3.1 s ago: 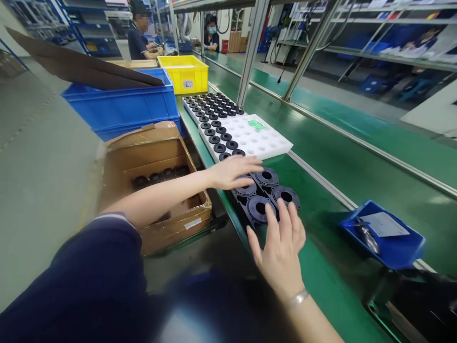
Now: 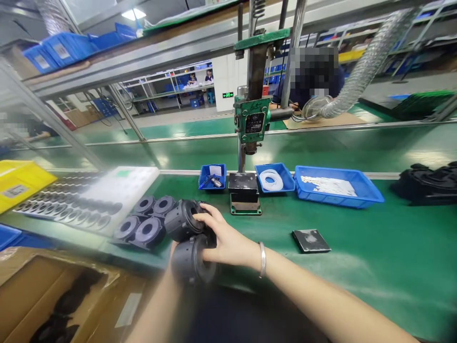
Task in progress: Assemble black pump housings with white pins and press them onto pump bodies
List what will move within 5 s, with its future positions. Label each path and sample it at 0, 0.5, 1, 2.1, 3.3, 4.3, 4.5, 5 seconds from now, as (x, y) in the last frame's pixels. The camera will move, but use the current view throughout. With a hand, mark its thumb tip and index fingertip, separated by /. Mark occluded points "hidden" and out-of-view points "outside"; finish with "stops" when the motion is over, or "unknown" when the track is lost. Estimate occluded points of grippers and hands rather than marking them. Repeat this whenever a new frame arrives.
black round pump housing: (184, 219) (181, 223) (185, 241) (175, 243) (172, 231) stops
black round pump housing: (204, 214) (202, 217) (195, 209) (193, 210) (183, 205) stops
black round pump housing: (210, 246) (215, 227) (219, 214) (218, 215) (221, 215) (218, 220) stops
black round pump housing: (194, 260) (198, 258) (209, 255) (214, 258) (214, 258) (219, 255) (219, 252) (213, 255)
right hand: (203, 256)/(190, 219) (203, 252)/(186, 223) (210, 249)/(186, 242) (202, 235)/(194, 223) (178, 215)/(178, 210) (206, 210)/(203, 202) (221, 219)/(214, 213) (219, 223)/(213, 211)

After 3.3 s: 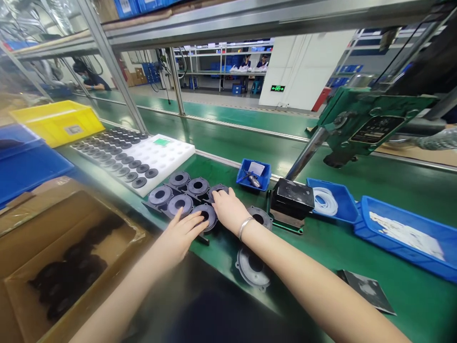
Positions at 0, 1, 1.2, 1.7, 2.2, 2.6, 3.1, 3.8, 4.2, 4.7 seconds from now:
black round pump housing: (205, 217) (203, 219) (203, 219) (203, 219) (203, 219) (203, 219) (203, 218) (203, 216) (200, 215) (196, 211)
black round pump housing: (259, 220) (256, 224) (254, 220) (252, 220) (240, 207) (241, 208) (243, 208) (242, 205) (237, 204) (232, 201)
black round pump housing: (254, 266) (257, 265) (256, 262) (248, 261) (245, 256) (232, 238) (228, 234) (228, 232) (224, 229) (218, 226)
left hand: (185, 235)/(210, 224) (257, 298)/(267, 280) (256, 284)/(271, 276) (250, 287)/(264, 274) (248, 284)/(258, 268) (220, 255)/(238, 247) (210, 247)/(218, 228) (188, 198)/(191, 182) (188, 198)/(192, 181) (185, 195)/(188, 179)
right hand: (213, 203)/(213, 197) (249, 210)/(245, 199) (262, 226)/(254, 215) (259, 229)/(252, 213) (238, 211)/(238, 200) (240, 217)/(236, 204) (227, 260)/(226, 223) (218, 251)/(223, 208) (214, 246)/(218, 210) (210, 237)/(213, 207)

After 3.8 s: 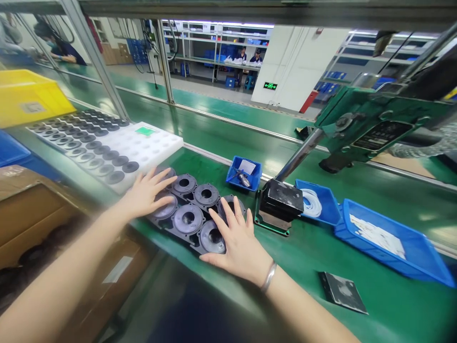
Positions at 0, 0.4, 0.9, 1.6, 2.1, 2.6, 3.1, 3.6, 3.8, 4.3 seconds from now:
black round pump housing: (188, 219) (185, 217) (180, 212) (180, 213) (182, 209) (182, 209) (180, 208) stops
black round pump housing: (206, 195) (203, 194) (198, 190) (197, 189) (196, 188) (196, 188) (200, 187) stops
black round pump housing: (231, 207) (226, 205) (221, 202) (219, 202) (218, 201) (218, 201) (221, 201) (222, 200) (221, 200) (216, 199)
black round pump housing: (214, 237) (210, 234) (205, 229) (205, 228) (201, 224) (202, 225) (200, 227) (202, 228) (202, 228) (200, 220)
group of four black pump housings: (166, 192) (165, 191) (158, 186) (153, 186) (151, 186) (151, 185) (154, 184) (159, 184) (160, 184) (151, 180)
left hand: (172, 197)/(177, 178) (172, 197)/(178, 178) (168, 194)/(173, 175) (150, 229)/(155, 191) (159, 223)/(159, 193) (158, 220)/(158, 198) (163, 217)/(162, 192) (176, 180)/(179, 169) (175, 182)/(177, 170) (66, 160)/(83, 151)
right hand: (203, 258)/(210, 210) (199, 251)/(205, 211) (195, 241)/(199, 208) (195, 248)/(195, 218) (190, 242)/(194, 217) (192, 241)/(194, 217) (184, 253)/(193, 216) (204, 216)/(207, 197) (205, 216)/(206, 199) (179, 266)/(166, 249)

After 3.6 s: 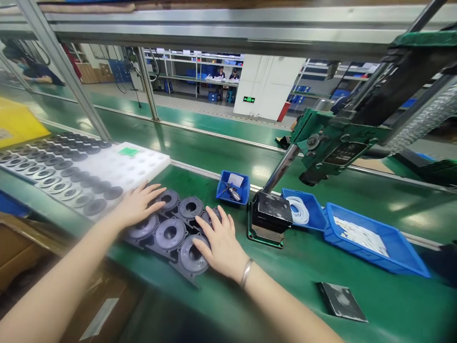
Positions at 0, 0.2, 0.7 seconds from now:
group of four black pump housings: (145, 210) (146, 210) (136, 208)
left hand: (164, 202)/(166, 190) (162, 204)/(165, 191) (32, 199)/(54, 185)
right hand: (196, 240)/(197, 218) (197, 240)/(196, 220) (171, 307)/(155, 289)

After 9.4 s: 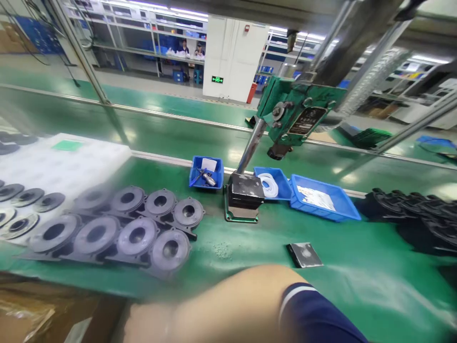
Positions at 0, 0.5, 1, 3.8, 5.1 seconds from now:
black round pump housing: hidden hidden hidden (108, 316) (236, 281)
black round pump housing: hidden hidden hidden (185, 280) (255, 244)
right hand: outside outside (126, 329)/(120, 318) (229, 284)/(221, 296) (271, 256)/(242, 235)

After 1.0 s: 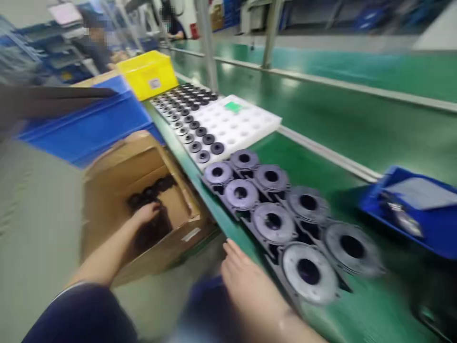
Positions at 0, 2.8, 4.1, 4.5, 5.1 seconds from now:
black round pump housing: hidden (225, 265) outside outside outside
black round pump housing: hidden (286, 305) outside outside outside
left hand: (157, 206)/(155, 202) (251, 279)/(250, 258) outside outside outside
right hand: (224, 280)/(222, 266) outside outside outside outside

